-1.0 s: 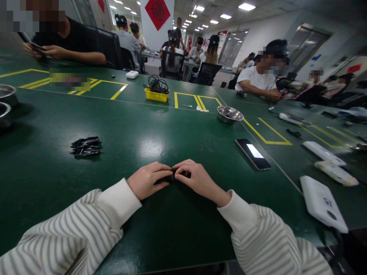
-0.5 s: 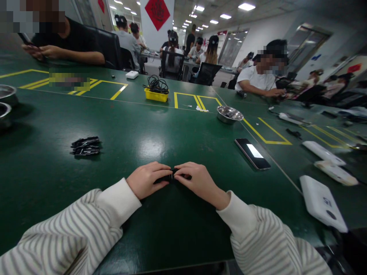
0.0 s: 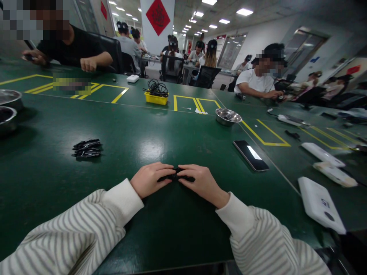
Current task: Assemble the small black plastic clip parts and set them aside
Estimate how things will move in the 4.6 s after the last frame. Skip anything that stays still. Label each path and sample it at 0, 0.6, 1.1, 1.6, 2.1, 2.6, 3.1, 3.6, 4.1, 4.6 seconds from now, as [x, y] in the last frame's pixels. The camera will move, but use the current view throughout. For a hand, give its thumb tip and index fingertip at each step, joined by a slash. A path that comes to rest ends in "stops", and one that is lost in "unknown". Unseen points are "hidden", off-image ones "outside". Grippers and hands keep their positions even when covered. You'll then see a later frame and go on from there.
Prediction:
black plastic clip: [176, 174] [217, 169] [235, 158] stops
black plastic clip: [88, 145] [88, 145] [93, 145] [156, 159] [173, 163] [174, 164] [165, 165] [170, 171] stops
left hand: [171, 179]/[176, 173] [205, 177]/[213, 165] [113, 144]/[100, 146] [161, 166]/[160, 155] [167, 165]/[168, 154] [174, 165]/[176, 155] [161, 168]/[164, 158] [167, 174]/[167, 164] [168, 177]/[172, 168] [168, 178]/[173, 169]
right hand: [182, 180]/[177, 175] [220, 175]/[219, 165] [233, 161]/[240, 155] [181, 166]/[181, 157] [174, 173]/[173, 159] [173, 173]/[175, 162] [178, 170]/[176, 166] [189, 174]/[188, 175] [174, 172]/[173, 172] [172, 172]/[171, 173]

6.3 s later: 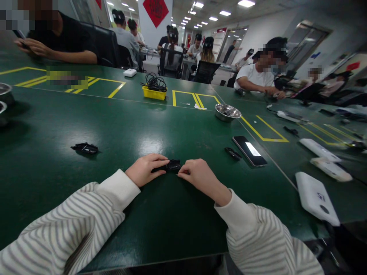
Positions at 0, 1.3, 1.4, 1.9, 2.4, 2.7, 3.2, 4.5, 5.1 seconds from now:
black plastic clip: [169, 166] [171, 172] [171, 172] [171, 172] [171, 172] [171, 172] [172, 171] [186, 168] [217, 162]
left hand: [165, 171]/[171, 164] [168, 178]/[174, 170] [168, 178]/[174, 171] [168, 178]/[174, 171] [168, 179]/[174, 170] [168, 178]/[173, 170] [168, 179]/[173, 170] [179, 174]/[184, 167] [200, 171]/[210, 161]
right hand: [180, 175]/[179, 176] [174, 174]/[173, 175] [174, 174]/[173, 175] [174, 173]/[173, 174] [187, 165]/[186, 165] [188, 166]/[188, 167] [178, 172]/[177, 175] [190, 173]/[185, 170] [215, 168]/[218, 161]

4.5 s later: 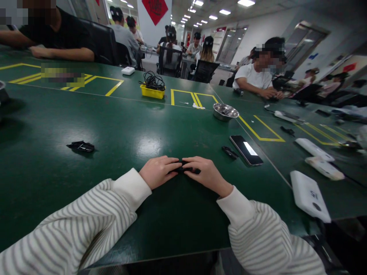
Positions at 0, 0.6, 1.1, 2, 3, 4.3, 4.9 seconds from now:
black plastic clip: [183, 167] [214, 161] [217, 158] [223, 154] stops
black plastic clip: [81, 147] [81, 147] [81, 147] [151, 154] [171, 156] [168, 170] [166, 170]
left hand: [177, 173]/[181, 166] [197, 170]/[207, 160] [175, 161]/[180, 151] [158, 162]/[155, 146] [169, 158]/[175, 148] [166, 178]/[170, 166] [166, 178]/[170, 166]
right hand: [187, 172]/[182, 169] [212, 167]/[215, 160] [217, 162]/[218, 157] [177, 163]/[179, 157] [169, 165]/[169, 152] [171, 170]/[170, 170] [168, 171]/[167, 171]

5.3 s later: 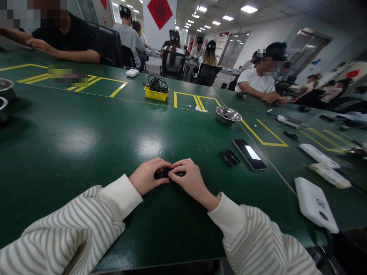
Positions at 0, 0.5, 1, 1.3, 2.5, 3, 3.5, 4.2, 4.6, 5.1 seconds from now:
left hand: [168, 180]/[173, 168] [166, 180]/[174, 170] [167, 182]/[174, 175] [168, 182]/[175, 175] [168, 180]/[175, 173] [167, 180]/[174, 173] [167, 181]/[173, 175] [165, 179]/[172, 172] [166, 177]/[171, 171] [166, 177]/[171, 169]
right hand: [170, 173]/[169, 175] [171, 174]/[169, 175] [181, 164]/[180, 161] [186, 166]/[185, 167] [174, 176]/[172, 176] [173, 176]/[172, 177] [179, 166]/[177, 168] [184, 164]/[182, 164] [174, 174]/[173, 175] [175, 174]/[172, 174]

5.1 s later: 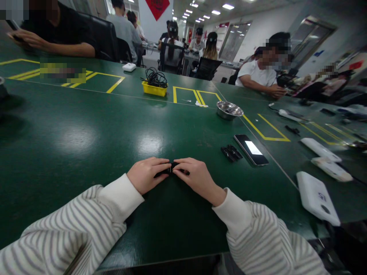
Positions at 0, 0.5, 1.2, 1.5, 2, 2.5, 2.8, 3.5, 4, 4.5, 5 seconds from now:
black plastic clip: [235, 152] [235, 152] [235, 152] [235, 152] [235, 152] [237, 145] [191, 153] [169, 157] [170, 156] [163, 166] [165, 181]
black plastic clip: [171, 168] [172, 168] [194, 162] [220, 160] [228, 161] stops
left hand: [167, 173]/[172, 166] [167, 172]/[172, 165] [187, 166]/[191, 161] [213, 164]/[219, 160] [220, 165]/[227, 156] [192, 175]/[197, 163] [168, 165]/[171, 152] [168, 162]/[169, 150] [167, 158]/[172, 146] [159, 169]/[161, 161] [164, 186]/[168, 176]
right hand: [176, 170]/[173, 171] [177, 173]/[172, 167] [195, 164]/[193, 165] [222, 164]/[219, 163] [236, 153]/[237, 149] [235, 147]/[235, 144] [194, 159]/[190, 155] [172, 168]/[170, 155] [172, 168]/[171, 155] [181, 163]/[180, 159] [185, 174]/[185, 176]

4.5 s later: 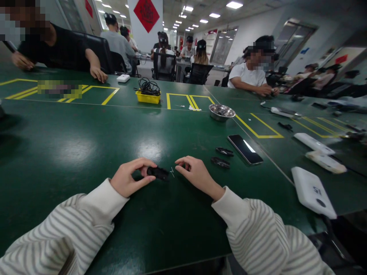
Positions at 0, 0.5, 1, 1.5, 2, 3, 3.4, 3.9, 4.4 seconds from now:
black plastic clip: [158, 173] [161, 188] [164, 183] [165, 183] [164, 183] [165, 183] [168, 187] stops
left hand: [154, 176]/[156, 168] [160, 193]/[164, 182] [163, 190]/[168, 176] [163, 190]/[169, 177] [163, 189]/[170, 176] [163, 188]/[170, 180] stops
right hand: [176, 168]/[176, 164] [181, 179]/[181, 181] [177, 175]/[176, 176] [168, 183]/[167, 184] [168, 183]/[167, 184] [168, 182]/[168, 185] [174, 170]/[174, 167] [175, 169]/[175, 169] [185, 178]/[185, 180]

